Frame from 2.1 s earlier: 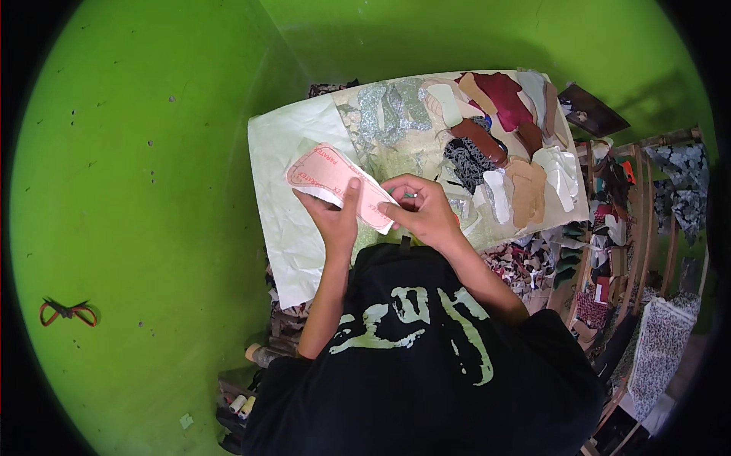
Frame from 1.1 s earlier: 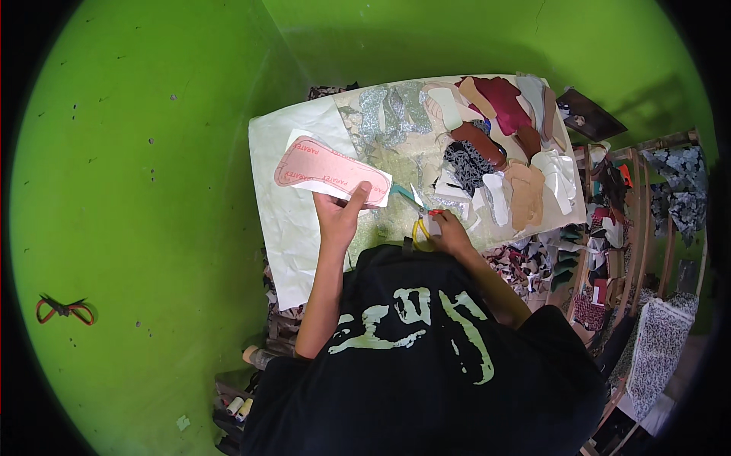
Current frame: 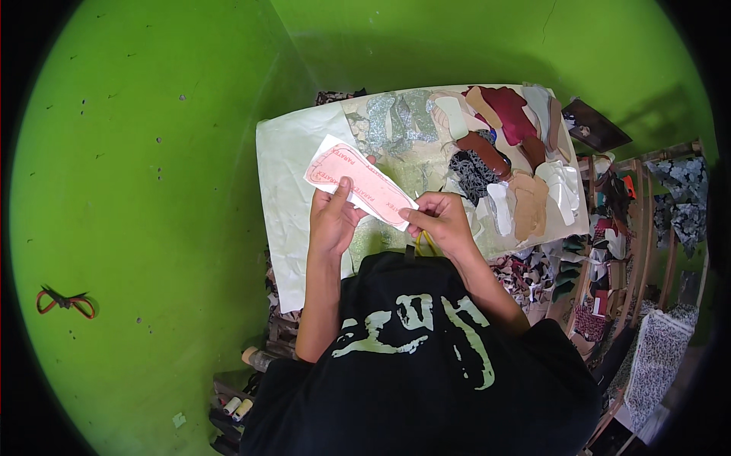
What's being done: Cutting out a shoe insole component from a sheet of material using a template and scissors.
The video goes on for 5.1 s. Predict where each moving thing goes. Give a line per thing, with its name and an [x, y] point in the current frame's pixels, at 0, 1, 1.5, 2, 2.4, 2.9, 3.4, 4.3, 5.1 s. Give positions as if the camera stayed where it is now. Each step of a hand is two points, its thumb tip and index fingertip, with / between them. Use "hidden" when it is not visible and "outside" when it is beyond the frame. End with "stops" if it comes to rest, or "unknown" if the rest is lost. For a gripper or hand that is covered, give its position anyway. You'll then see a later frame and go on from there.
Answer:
pink insole template with white sheet: [359, 182] [358, 189] [346, 192] [335, 194] [329, 200] [333, 205] [339, 207] [332, 206] [326, 208]
scissors with yellow and red handles: [423, 235] [423, 235] [423, 235] [426, 225] [426, 223] [420, 226] [396, 223] [410, 233] [402, 229]
left hand: [345, 177]/[352, 157] [378, 193]/[366, 160] [375, 193]/[363, 176] [361, 184]/[343, 170] [353, 185]/[334, 175] [355, 177]/[333, 174] [363, 178]/[345, 172] [369, 181]/[339, 173] [365, 184]/[336, 174]
right hand: [403, 214]/[407, 217] [402, 212]/[405, 213] [426, 218]/[432, 213] [432, 246]/[439, 224] [429, 239]/[438, 219] [410, 271]/[412, 215] [393, 255]/[408, 223] [414, 267]/[429, 230] [412, 269]/[430, 234]

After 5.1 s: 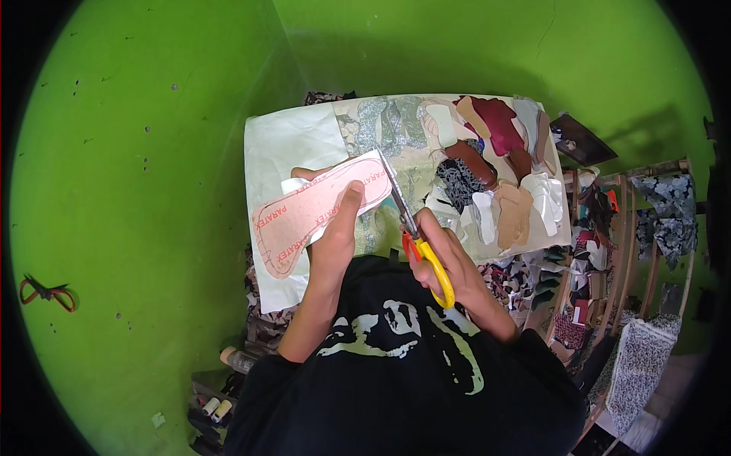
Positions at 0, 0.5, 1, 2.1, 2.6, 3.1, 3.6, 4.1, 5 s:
pink insole template with white sheet: [319, 209] [330, 214] [330, 205] [326, 191] [323, 184] [319, 182] [320, 183] [342, 193] [348, 200]
scissors with yellow and red handles: [412, 231] [417, 228] [424, 230] [423, 236] [420, 239] [417, 240] [416, 240] [424, 211] [410, 232]
left hand: [359, 186]/[330, 174] [369, 192]/[344, 180] [370, 197]/[358, 175] [369, 201]/[363, 179] [365, 200]/[354, 178] [362, 199]/[347, 179] [361, 200]/[349, 181] [377, 216]/[367, 193] [356, 195]/[350, 177]
right hand: [403, 272]/[419, 239] [401, 263]/[419, 230] [418, 273]/[426, 230] [417, 282]/[431, 236] [419, 277]/[425, 241] [411, 281]/[425, 244] [409, 289]/[424, 244] [389, 227]/[412, 195] [378, 248]/[396, 224]

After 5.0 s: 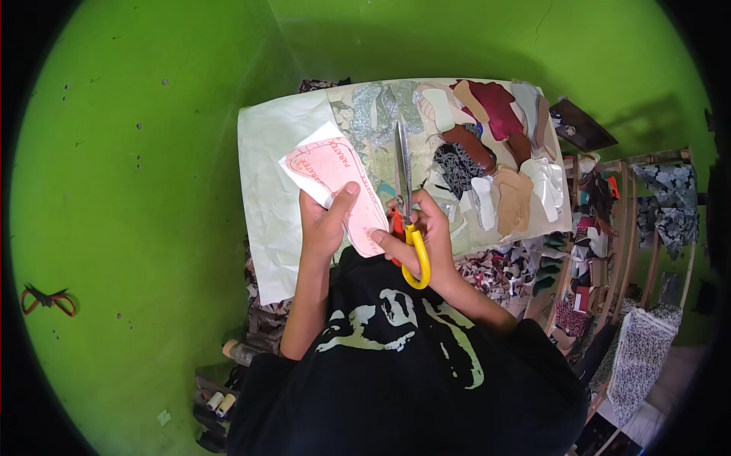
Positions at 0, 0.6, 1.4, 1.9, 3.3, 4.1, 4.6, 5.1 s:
pink insole template with white sheet: [342, 188] [342, 197] [344, 222] [345, 222] [355, 192] [351, 176] [344, 173] [357, 182]
scissors with yellow and red handles: [408, 220] [411, 221] [412, 228] [410, 228] [412, 208] [420, 249] stops
left hand: [350, 183]/[343, 164] [330, 168]/[332, 160] [332, 210]/[332, 177] [329, 215]/[329, 183] [377, 217]/[340, 147] [381, 206]/[325, 130] [378, 200]/[314, 125] [385, 212]/[335, 130]
right hand: [374, 238]/[393, 212] [376, 238]/[396, 212] [383, 249]/[400, 225] [384, 250]/[399, 224] [383, 230]/[400, 208] [416, 269]/[421, 251] [411, 270]/[425, 255] [403, 272]/[422, 247]

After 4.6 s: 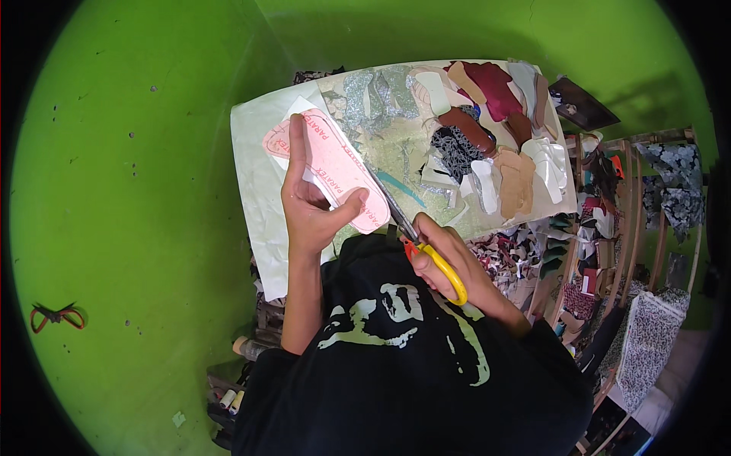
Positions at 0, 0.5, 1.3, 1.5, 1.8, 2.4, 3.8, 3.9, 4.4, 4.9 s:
pink insole template with white sheet: [331, 165] [345, 173] [369, 189] [368, 188] [372, 195] [374, 197] [384, 196] [382, 199] [369, 205] [360, 188]
scissors with yellow and red handles: [413, 238] [413, 236] [420, 234] [420, 233] [417, 226] [418, 226] [440, 194] [438, 193] [422, 211] [422, 218]
left hand: [368, 191]/[298, 119] [375, 203]/[319, 122] [396, 219]/[346, 132] [397, 222]/[351, 135] [397, 225]/[355, 138] [401, 226]/[355, 141] [384, 213]/[319, 143] [369, 199]/[333, 150] [376, 177]/[379, 172] [347, 161]/[354, 150]
right hand: [406, 261]/[421, 244] [398, 264]/[418, 237] [395, 265]/[418, 230] [395, 262]/[421, 229] [396, 255]/[417, 227] [412, 239]/[415, 237] [397, 214]/[421, 190] [396, 213]/[419, 189] [387, 230]/[411, 205] [390, 236]/[407, 213]

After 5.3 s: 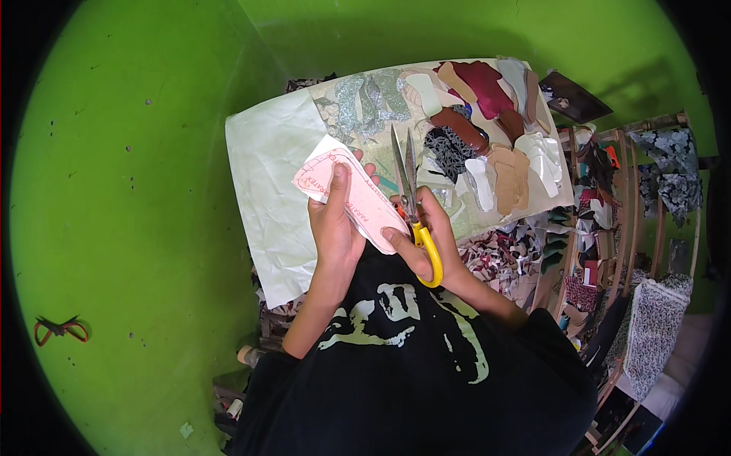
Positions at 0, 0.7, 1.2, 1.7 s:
pink insole template with white sheet: [353, 193] [350, 190] [355, 204] [359, 209]
left hand: [331, 167]/[344, 154] [330, 169]/[336, 148] [346, 176]/[354, 168] [358, 178]/[364, 173]
right hand: [385, 234]/[401, 215] [385, 233]/[398, 209] [391, 249]/[412, 205] [390, 255]/[409, 215]

